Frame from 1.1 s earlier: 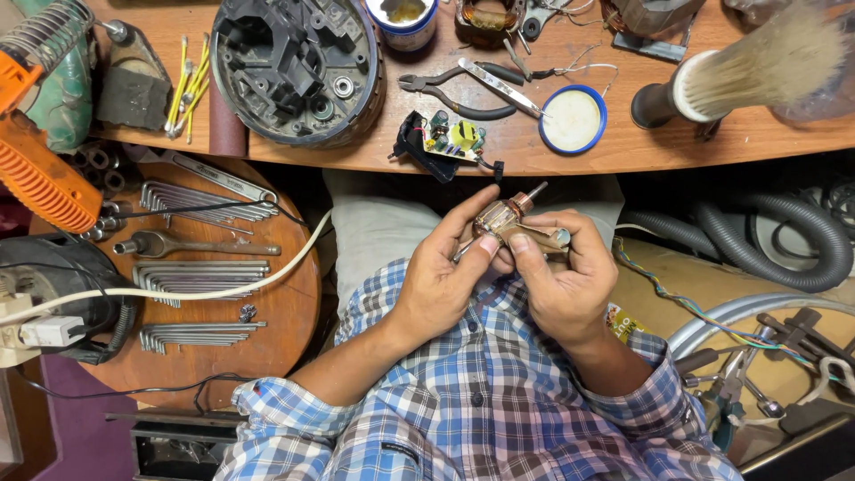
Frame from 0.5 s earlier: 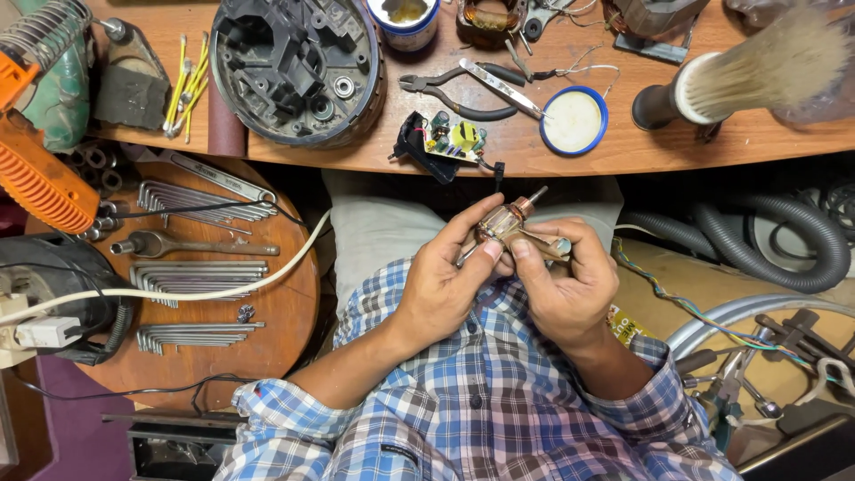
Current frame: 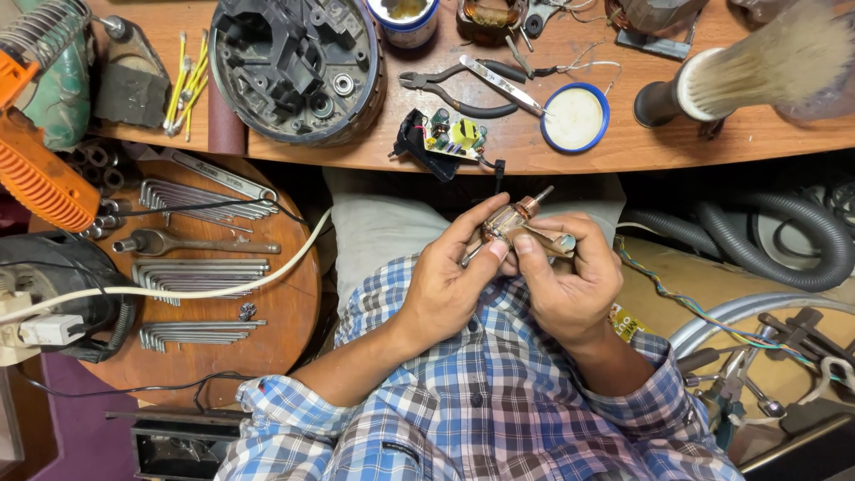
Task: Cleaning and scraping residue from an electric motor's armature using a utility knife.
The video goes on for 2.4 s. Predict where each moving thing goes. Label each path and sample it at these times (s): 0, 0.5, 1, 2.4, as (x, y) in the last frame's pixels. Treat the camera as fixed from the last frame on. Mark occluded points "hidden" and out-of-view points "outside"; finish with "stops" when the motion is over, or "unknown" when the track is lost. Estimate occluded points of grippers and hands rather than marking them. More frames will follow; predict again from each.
metal utility knife: (546, 242) (546, 243) (547, 245) (544, 263)

